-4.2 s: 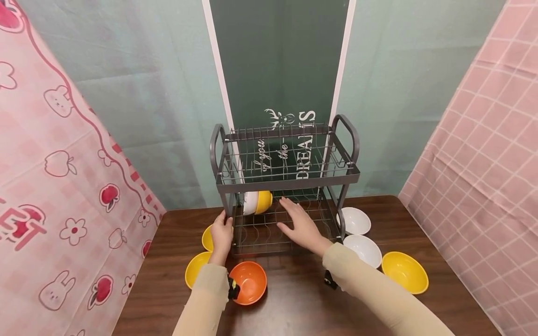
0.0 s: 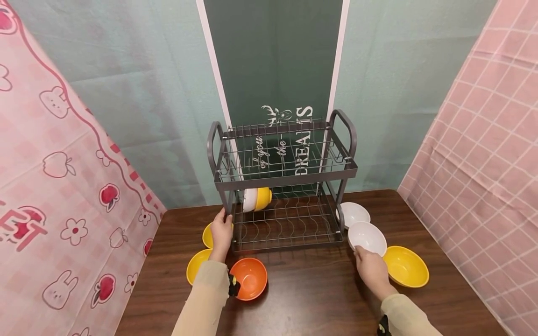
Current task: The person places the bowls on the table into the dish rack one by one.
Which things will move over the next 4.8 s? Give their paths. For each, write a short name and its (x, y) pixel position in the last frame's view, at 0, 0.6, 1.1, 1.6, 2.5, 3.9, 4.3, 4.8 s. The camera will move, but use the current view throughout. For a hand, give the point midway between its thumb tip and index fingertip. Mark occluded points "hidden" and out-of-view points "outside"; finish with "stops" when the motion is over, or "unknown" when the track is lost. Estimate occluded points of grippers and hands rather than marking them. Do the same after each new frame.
white bowl: (367, 239) (366, 230) (358, 222) (341, 218) (300, 229) (286, 231) stops
left hand: (231, 212) (227, 212) (227, 214) (247, 218) (284, 232) (280, 239) stops
right hand: (363, 255) (361, 245) (354, 241) (337, 236) (297, 251) (300, 239) stops

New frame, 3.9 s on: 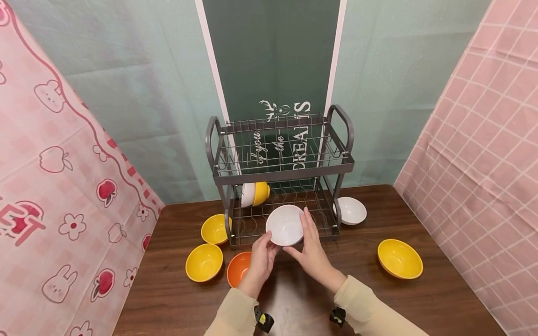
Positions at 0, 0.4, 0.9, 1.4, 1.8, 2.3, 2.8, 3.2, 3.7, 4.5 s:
white bowl: (285, 225) (285, 226) (283, 227) (279, 226) (274, 221) (281, 205) (281, 194) (279, 193) (277, 194) (271, 193)
left hand: (278, 233) (278, 235) (278, 236) (276, 236) (270, 230) (242, 215) (229, 206) stops
right hand: (298, 233) (299, 231) (295, 231) (290, 229) (283, 225) (288, 208) (287, 193) (284, 190) (281, 191) (273, 190)

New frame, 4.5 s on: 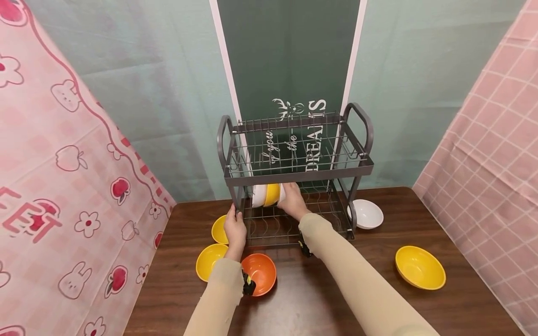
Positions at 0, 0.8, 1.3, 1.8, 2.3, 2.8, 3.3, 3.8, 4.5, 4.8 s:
right hand: (285, 191) (281, 192) (282, 190) (281, 191) (281, 191) (282, 192) (284, 190) (291, 187) (309, 200) (318, 208)

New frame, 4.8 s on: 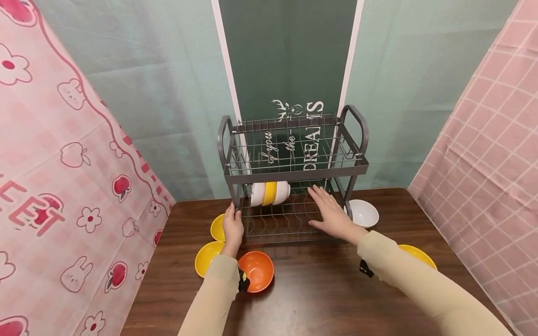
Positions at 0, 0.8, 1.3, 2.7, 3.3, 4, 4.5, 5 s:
yellow bowl: (419, 257) (419, 257) (419, 257) (414, 264) (408, 258) (382, 232) (324, 234) (308, 238)
right hand: (315, 207) (371, 229) (387, 244) (400, 267) (397, 266) (373, 243) (320, 252) (304, 260)

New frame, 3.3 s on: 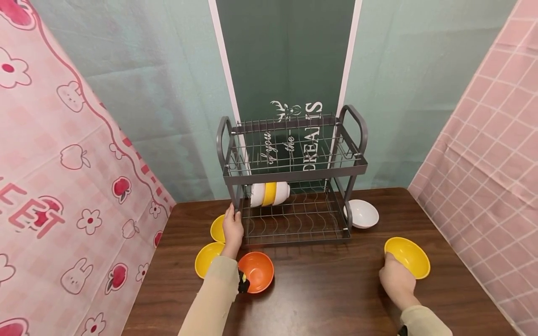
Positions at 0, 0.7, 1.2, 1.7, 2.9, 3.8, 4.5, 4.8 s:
yellow bowl: (408, 258) (380, 231) (322, 234) (306, 238) (295, 234) (291, 228) (294, 217) (301, 210)
left hand: (239, 208) (250, 226) (291, 234) (294, 238) (284, 237) (285, 231) (278, 222) (262, 215)
right hand: (397, 266) (372, 243) (319, 252) (304, 260) (308, 239) (303, 232) (305, 222) (311, 214)

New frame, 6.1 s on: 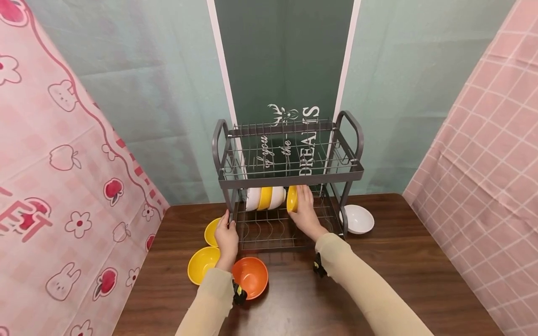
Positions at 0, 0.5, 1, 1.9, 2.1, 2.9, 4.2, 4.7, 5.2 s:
right hand: (299, 197) (295, 196) (290, 192) (287, 193) (286, 194) (287, 194) (290, 201) (299, 214) (330, 221)

